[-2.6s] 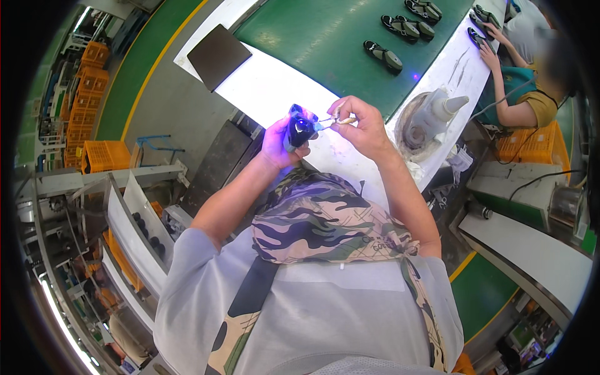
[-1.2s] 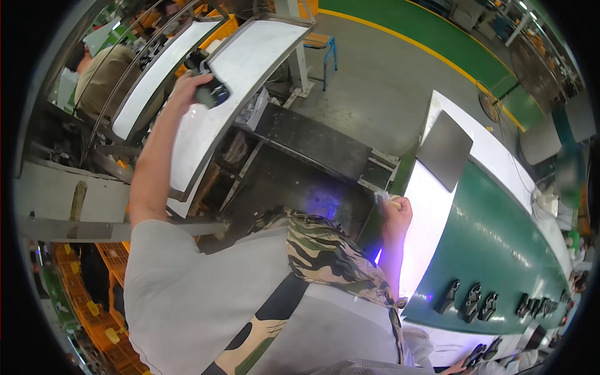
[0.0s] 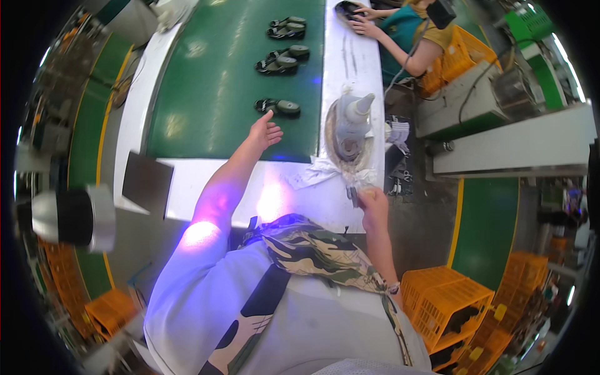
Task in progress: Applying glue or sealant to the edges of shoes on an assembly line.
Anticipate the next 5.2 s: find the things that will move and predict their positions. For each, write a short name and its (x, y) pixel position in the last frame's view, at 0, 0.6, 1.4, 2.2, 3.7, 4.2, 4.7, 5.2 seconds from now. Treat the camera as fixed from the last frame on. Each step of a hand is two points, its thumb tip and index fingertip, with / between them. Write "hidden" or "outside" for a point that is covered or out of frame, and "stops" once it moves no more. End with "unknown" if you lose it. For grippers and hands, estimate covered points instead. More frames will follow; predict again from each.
glossy black shoe: (277, 108) (275, 95) (214, 200) (243, 183) (190, 264) (173, 297) outside hidden
wooden-handled brush with cloth: (355, 196) (354, 208) (235, 143) (260, 159) (206, 248) (187, 272) (200, 251) (231, 193)
left hand: (271, 110)/(274, 125) (267, 102)/(275, 95) (216, 186)/(205, 174) (240, 199)/(236, 174) (183, 272)/(182, 246) (181, 300)/(167, 289) (151, 374)/outside outside
right hand: (359, 192)/(365, 192) (360, 204)/(365, 207) (233, 146)/(241, 137) (258, 166)/(268, 157) (208, 247)/(213, 235) (186, 272)/(186, 264) (196, 249)/(195, 243) (228, 185)/(230, 182)

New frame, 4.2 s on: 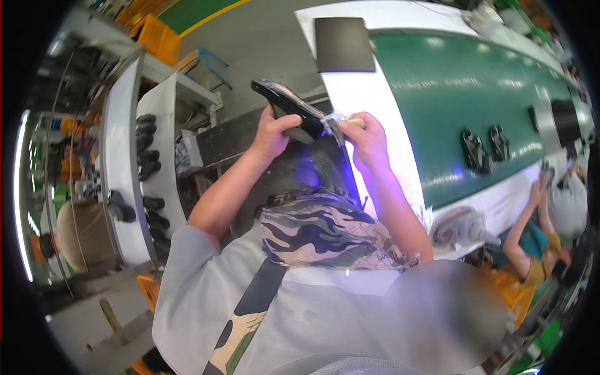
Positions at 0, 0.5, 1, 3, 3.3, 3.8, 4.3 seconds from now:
glossy black shoe: (291, 110) (144, 99) hidden hidden hidden hidden hidden
glossy black shoe: (471, 150) (471, 150) (471, 150) (474, 133) (453, 140) (440, 134) (442, 132)
wooden-handled brush with cloth: (340, 125) (346, 130) (401, 147) (476, 208) (485, 162) (467, 134) (471, 139)
left hand: (296, 121)/(296, 100) (145, 97)/(129, 89) (128, 131)/(115, 133) (466, 154)/(479, 139) (455, 139)/(470, 132) (442, 128)/(456, 122) (439, 128)/(453, 120)
right hand: (341, 124)/(349, 122) (350, 126)/(354, 123) (408, 142)/(409, 142) (479, 210)/(478, 214) (484, 160)/(489, 166) (467, 132)/(473, 136) (467, 140)/(474, 144)

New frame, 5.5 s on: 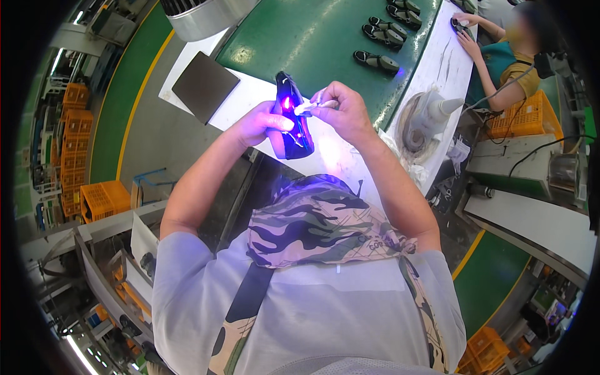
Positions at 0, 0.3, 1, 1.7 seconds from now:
glossy black shoe: (293, 116) (293, 122) (298, 144) (237, 155)
wooden-handled brush with cloth: (315, 107) (322, 122) (346, 140) (294, 145)
left hand: (288, 126)/(302, 113) (293, 125)/(302, 117) (290, 140)/(301, 129) (250, 166)/(239, 146)
right hand: (314, 111)/(324, 106) (321, 126)/(330, 120) (345, 144)/(356, 138) (292, 138)/(298, 129)

